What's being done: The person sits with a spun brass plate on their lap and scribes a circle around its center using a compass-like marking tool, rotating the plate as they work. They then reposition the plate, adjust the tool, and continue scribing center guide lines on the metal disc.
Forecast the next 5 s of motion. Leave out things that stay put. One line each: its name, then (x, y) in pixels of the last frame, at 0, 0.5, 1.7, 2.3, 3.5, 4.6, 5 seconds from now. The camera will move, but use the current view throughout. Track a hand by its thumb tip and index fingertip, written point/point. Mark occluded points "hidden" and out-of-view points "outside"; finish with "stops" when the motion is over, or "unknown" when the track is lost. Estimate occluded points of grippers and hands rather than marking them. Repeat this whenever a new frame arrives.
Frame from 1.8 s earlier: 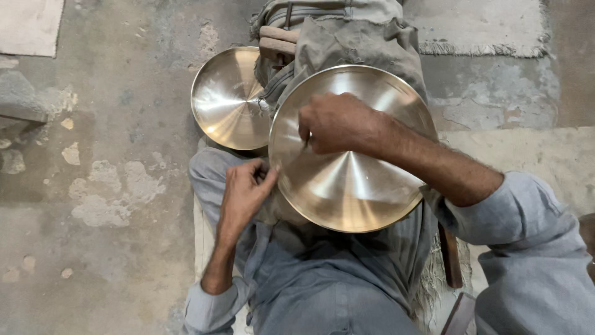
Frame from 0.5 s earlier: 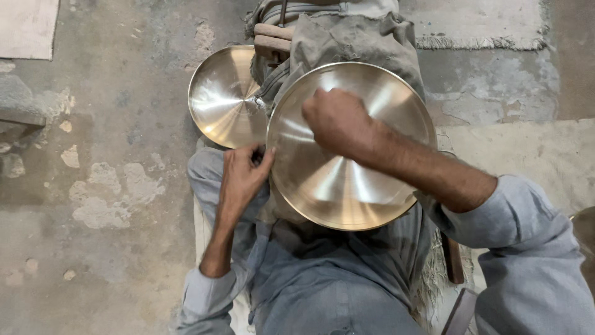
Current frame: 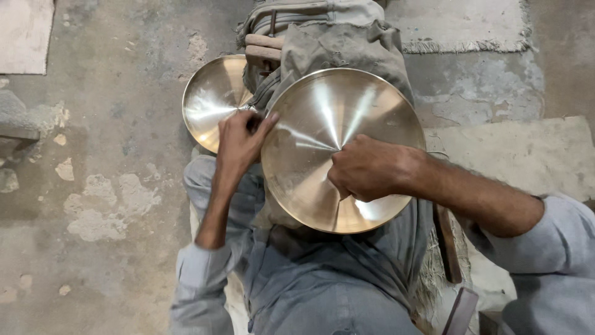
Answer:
dark metal scribing compass: (341, 194) (295, 145) (309, 185) (347, 197) (349, 126) (347, 158) (346, 158)
left hand: (278, 115)/(266, 125) (272, 179)/(262, 184) (266, 159)/(261, 160) (266, 161)/(262, 159) (288, 195)/(285, 192) (354, 198)/(364, 189) (352, 198)/(363, 189)
right hand: (353, 179)/(368, 185) (300, 143)/(301, 143) (310, 178)/(318, 173) (352, 176)/(368, 188) (362, 131)/(347, 114) (361, 184)/(353, 149) (361, 178)/(358, 153)

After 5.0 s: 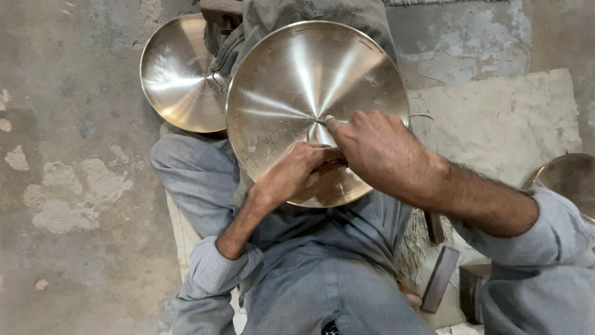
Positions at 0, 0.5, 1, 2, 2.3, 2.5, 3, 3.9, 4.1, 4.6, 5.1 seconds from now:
dark metal scribing compass: (327, 127) (343, 139) (343, 139) (331, 84) (325, 87) (325, 86) (327, 84) (342, 88) (342, 88) (340, 86) (338, 85)
left hand: (335, 168)/(347, 158) (294, 164)/(295, 148) (286, 157)/(289, 143) (317, 113)/(320, 97) (315, 117)/(315, 103) (315, 116)/(315, 98) (314, 116)/(315, 98) (314, 115)/(305, 97) stops
right hand: (344, 147)/(339, 121) (342, 121)/(348, 121) (350, 120)/(341, 117) (321, 95)/(312, 87) (316, 96)/(310, 90) (317, 95)/(313, 91) (317, 93)/(313, 91) (315, 109)/(327, 121) (312, 106)/(328, 123) (311, 104)/(322, 122) (311, 102)/(331, 121)

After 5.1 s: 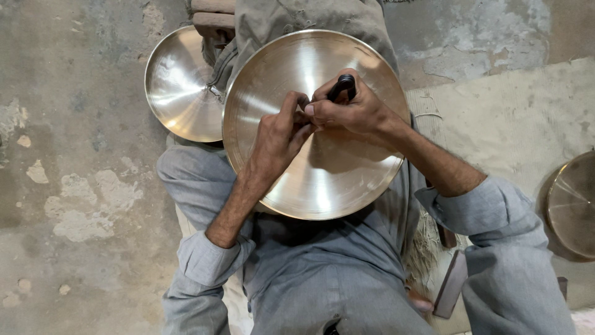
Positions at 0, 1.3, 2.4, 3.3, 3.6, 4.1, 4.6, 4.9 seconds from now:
dark metal scribing compass: (338, 90) (334, 91) (355, 88) (351, 86) (322, 94) stops
left hand: (316, 124)/(307, 103) (314, 124)/(304, 107) (324, 122)/(331, 88) (321, 120)/(322, 95) (308, 125)/(298, 105) stops
right hand: (311, 110)/(332, 129) (312, 109)/(329, 126) (328, 92)/(340, 115) (323, 94)/(340, 116) (296, 101)/(317, 123) (296, 101)/(316, 124) (299, 100)/(315, 123) (299, 99)/(320, 123)

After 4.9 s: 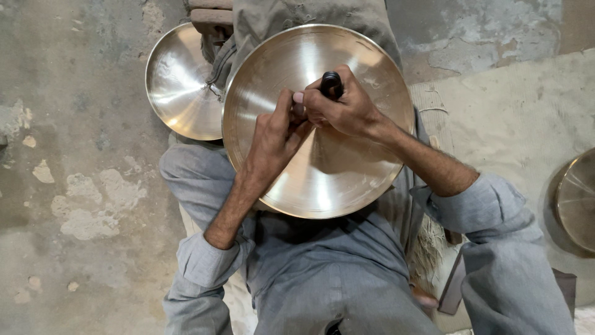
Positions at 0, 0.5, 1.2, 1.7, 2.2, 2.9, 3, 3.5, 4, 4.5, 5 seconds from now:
dark metal scribing compass: (328, 89) (334, 90) (336, 88) (343, 85) (324, 86) (357, 81) (357, 80) (359, 80) (359, 80) (338, 83) (330, 88)
left hand: (312, 120)/(300, 102) (312, 121)/(302, 103) (313, 122)/(303, 105) (314, 122)/(302, 106) (310, 123)/(298, 104) (331, 115)/(330, 92) (331, 114)/(331, 92) (332, 115)/(329, 94) (326, 118)/(327, 97) (314, 119)/(316, 103) (314, 120)/(317, 105)
right hand: (300, 96)/(321, 120) (306, 97)/(328, 121) (303, 92)/(327, 119) (308, 83)/(328, 113) (290, 98)/(314, 113) (327, 81)/(336, 107) (325, 81)/(337, 107) (324, 83)/(338, 109) (325, 85)/(336, 110) (317, 97)/(328, 72) (322, 97)/(324, 78)

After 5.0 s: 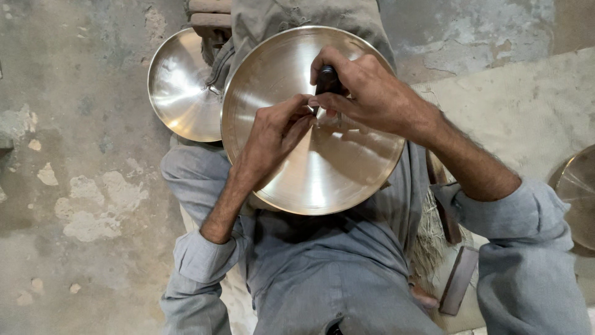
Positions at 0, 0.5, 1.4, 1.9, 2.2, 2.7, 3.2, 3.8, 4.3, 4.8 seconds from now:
dark metal scribing compass: (327, 88) (326, 88) (324, 88) (329, 89) (328, 86) (327, 87) (327, 88) (326, 89) (325, 85) (350, 90)
left hand: (312, 120)/(314, 105) (313, 120)/(314, 106) (313, 121)/(313, 106) (313, 125)/(313, 102) (327, 125)/(322, 95) (326, 120)/(323, 89) (323, 124)/(322, 95) (327, 120)/(322, 97) (327, 120)/(321, 97) (335, 119)/(341, 98)
right hand: (319, 97)/(321, 78) (318, 97)/(320, 78) (318, 97)/(317, 77) (327, 107)/(328, 78) (326, 102)/(331, 71) (325, 104)/(329, 75) (325, 105)/(330, 77) (328, 107)/(330, 86) (323, 102)/(324, 82) (348, 106)/(350, 87)

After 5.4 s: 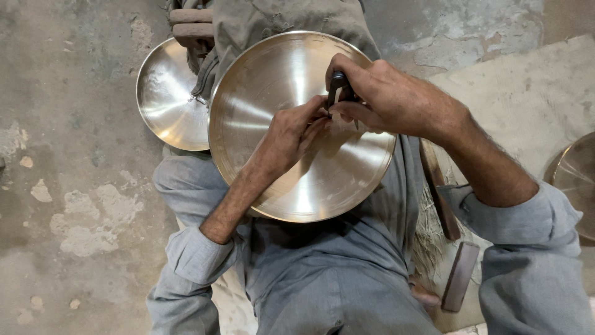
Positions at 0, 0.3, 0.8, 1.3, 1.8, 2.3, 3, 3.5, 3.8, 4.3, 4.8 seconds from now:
dark metal scribing compass: (340, 92) (343, 94) (343, 95) (333, 86) (313, 94) (314, 93) (317, 96) (304, 107) (309, 110) (327, 115) (330, 139)
left hand: (327, 121)/(331, 103) (329, 123)/(334, 106) (329, 126)/(334, 105) (317, 118)/(322, 95) (306, 124)/(309, 98) (308, 124)/(309, 98) (309, 126)/(312, 102) (306, 124)/(310, 101) (310, 122)/(315, 104) (310, 121)/(312, 100) (302, 126)/(303, 114)
right hand: (340, 110)/(340, 88) (342, 111)/(343, 93) (342, 116)/(338, 93) (331, 106)/(327, 79) (311, 117)/(302, 81) (312, 115)/(305, 82) (312, 116)/(311, 89) (289, 114)/(304, 96) (305, 111)/(306, 89) (301, 104)/(303, 87) (332, 129)/(311, 120)

